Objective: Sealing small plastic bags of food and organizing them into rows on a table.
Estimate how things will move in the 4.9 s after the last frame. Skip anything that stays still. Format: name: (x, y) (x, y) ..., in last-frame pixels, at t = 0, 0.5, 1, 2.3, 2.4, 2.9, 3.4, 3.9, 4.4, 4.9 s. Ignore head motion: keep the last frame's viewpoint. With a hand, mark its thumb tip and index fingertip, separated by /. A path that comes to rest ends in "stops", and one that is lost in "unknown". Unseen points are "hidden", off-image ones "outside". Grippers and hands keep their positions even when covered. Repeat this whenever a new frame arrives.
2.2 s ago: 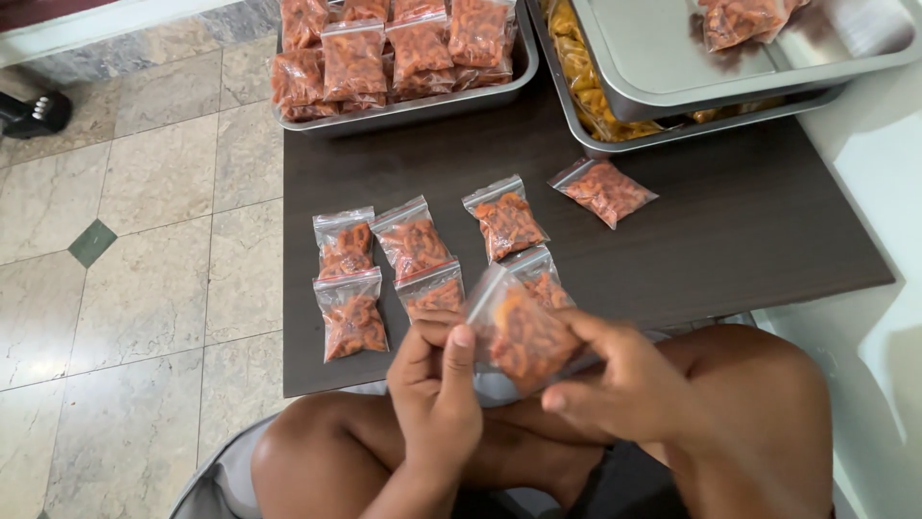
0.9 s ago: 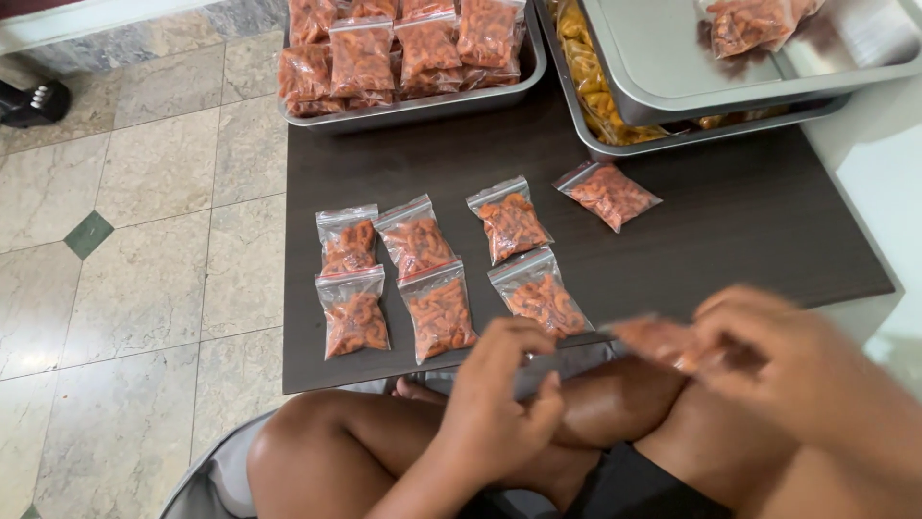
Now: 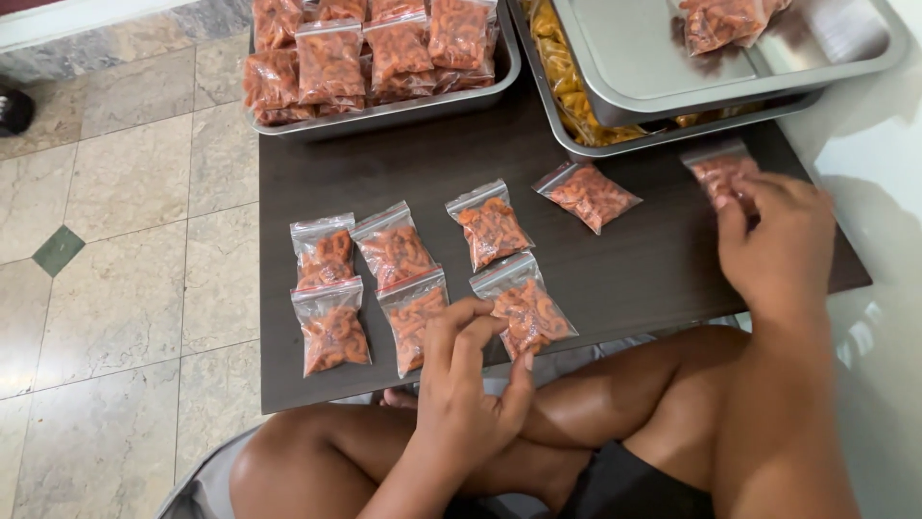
small zip bag of orange snacks: (588, 195) (614, 226) (607, 241) (520, 349) (523, 337) (663, 259) (755, 252) (769, 264) stops
small zip bag of orange snacks: (524, 304) (524, 304) (524, 304) (524, 304) (524, 304) (524, 304) (519, 323) (517, 374) (487, 376) (515, 377)
left hand: (522, 353)/(503, 324) (537, 359)/(523, 333) (556, 367)/(542, 345) (520, 364)/(527, 339) (518, 349)/(513, 345) (530, 349)/(511, 319) (533, 341)/(530, 331) (546, 384)/(502, 323) (526, 382)/(478, 306) (513, 380)/(522, 369)
right hand: (733, 202)/(734, 180) (626, 248)/(640, 249) (608, 270)/(617, 242) (540, 370)/(546, 343) (548, 346)/(557, 316) (667, 248)/(675, 244) (767, 268)/(752, 259) (575, 397)/(558, 284) (547, 373)/(534, 339) (541, 388)/(537, 324)

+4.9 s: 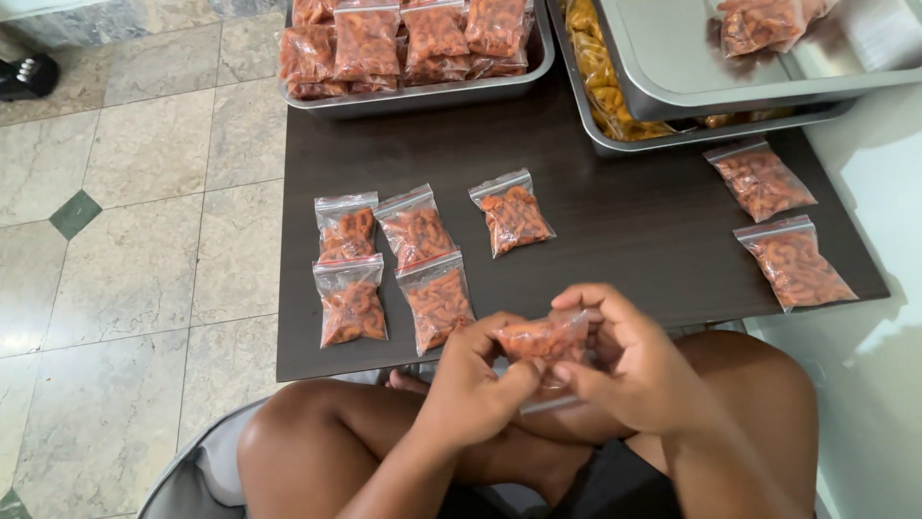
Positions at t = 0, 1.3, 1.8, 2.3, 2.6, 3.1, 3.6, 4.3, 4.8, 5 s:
small zip bag of orange snacks: (545, 346) (536, 326) (531, 305) (613, 245) (631, 213) (662, 199) stops
small zip bag of orange snacks: (511, 213) (511, 213) (511, 213) (511, 213) (511, 213) (504, 211) (575, 266) (528, 329) (528, 321) (541, 301)
left hand: (529, 361)/(539, 351) (525, 332)/(519, 290) (535, 338)/(486, 259) (520, 330)/(487, 263) (529, 336)/(514, 281) (558, 365)/(508, 394) (549, 339)/(531, 290) (507, 312)/(515, 328) (532, 336)/(521, 317) (521, 349)/(494, 276)
right hand: (557, 371)/(556, 309) (562, 343)/(543, 353) (554, 317)/(592, 292) (646, 251)/(648, 230) (617, 251)/(616, 238) (489, 287)/(498, 224) (598, 281)/(609, 273) (533, 339)/(522, 331) (539, 335)/(540, 292) (563, 303)/(595, 274)

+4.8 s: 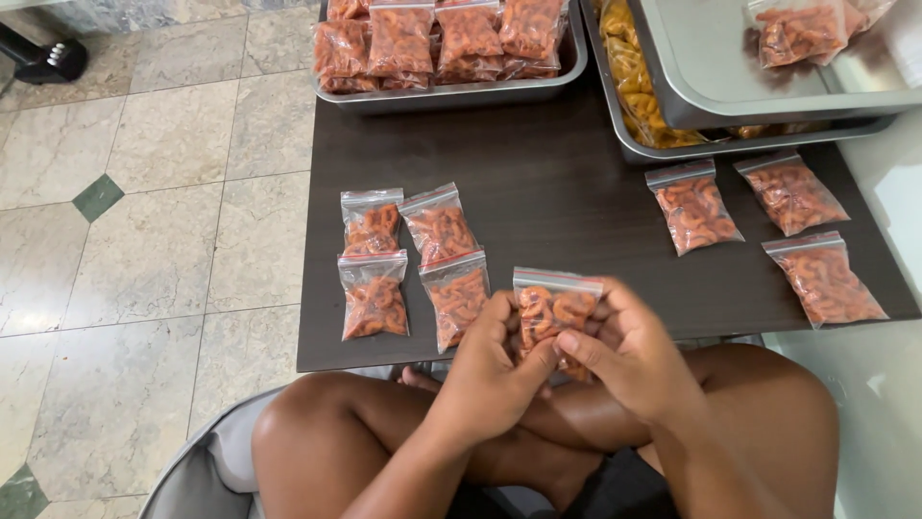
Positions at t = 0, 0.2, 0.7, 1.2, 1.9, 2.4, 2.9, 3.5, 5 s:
small zip bag of orange snacks: (555, 321) (568, 302) (596, 273) (593, 218) stops
small zip bag of orange snacks: (455, 298) (455, 298) (460, 283) (518, 316) (565, 310) (633, 294) (624, 288) (633, 285) (633, 285)
small zip bag of orange snacks: (438, 225) (438, 225) (438, 225) (438, 225) (438, 225) (439, 223) (476, 259) (529, 357) (529, 315)
left hand: (560, 337)/(548, 318) (547, 350)/(522, 275) (485, 375)/(483, 327) (506, 358)/(508, 341) (550, 345)/(557, 329) (504, 292)/(485, 242) (523, 321)/(493, 269) (518, 389)/(547, 315) (523, 319)/(500, 259)
right hand: (564, 337)/(566, 294) (589, 306)/(623, 278) (600, 298)/(595, 286) (610, 283)/(606, 242) (578, 319)/(573, 309) (631, 301)/(657, 234) (597, 312)/(610, 292) (577, 398)/(586, 301) (555, 350)/(539, 336)

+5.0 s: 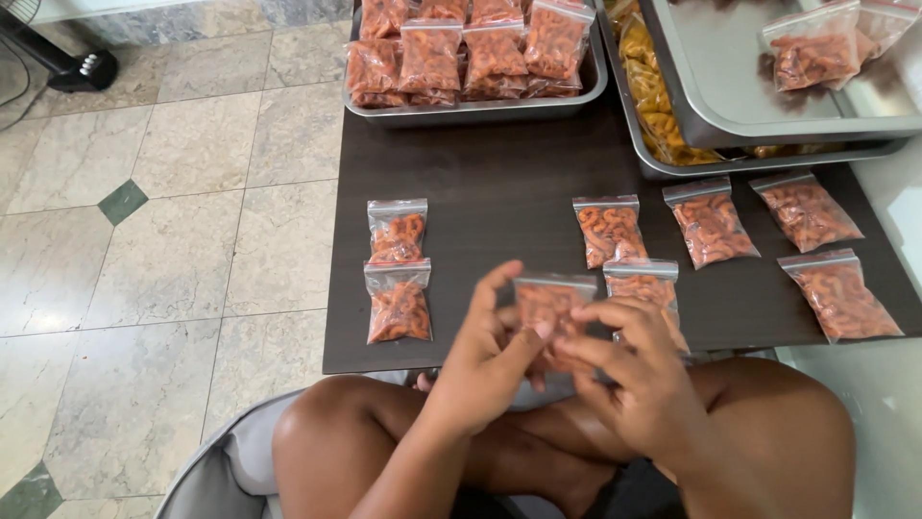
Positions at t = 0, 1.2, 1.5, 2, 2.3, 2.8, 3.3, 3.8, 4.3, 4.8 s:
small zip bag of orange snacks: (552, 320) (549, 286) stops
small zip bag of orange snacks: (398, 301) (416, 316) (509, 387) (537, 355) (546, 351) (559, 348) (557, 379) (568, 345) (575, 342) (553, 348)
left hand: (544, 325)/(521, 267) (412, 328)/(387, 335) (501, 393)/(512, 377) (515, 352)/(520, 308) (540, 367)/(536, 317) (551, 380)/(540, 340) (551, 361)/(545, 351) (576, 376)/(558, 318) (558, 357)/(566, 357) (550, 343)/(542, 347)
right hand: (574, 356)/(560, 341) (533, 344)/(538, 345) (527, 402)/(527, 322) (563, 373)/(551, 315) (557, 363)/(558, 346) (572, 353)/(576, 327) (581, 333)/(585, 331) (588, 352)/(610, 298) (585, 357)/(590, 287) (555, 376)/(563, 300)

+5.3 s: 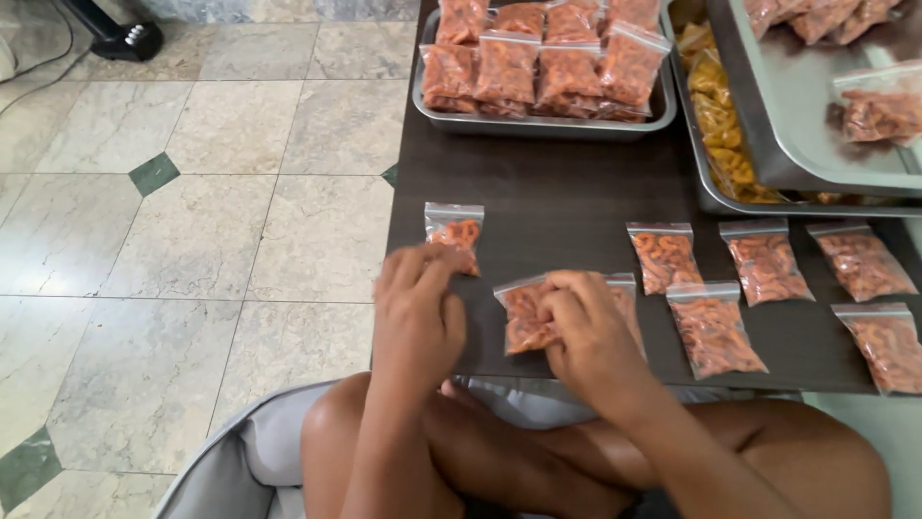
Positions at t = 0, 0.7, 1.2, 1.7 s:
small zip bag of orange snacks: (530, 314) (501, 314) (506, 306) (506, 306)
small zip bag of orange snacks: (454, 238) (428, 242) (587, 384) (602, 393)
left hand: (445, 292)/(473, 272) (423, 266)/(433, 254) (561, 358)/(577, 351) (600, 377)/(595, 380)
right hand: (546, 316)/(548, 320) (509, 348)/(503, 331) (615, 403)/(606, 332) (616, 403)/(611, 359)

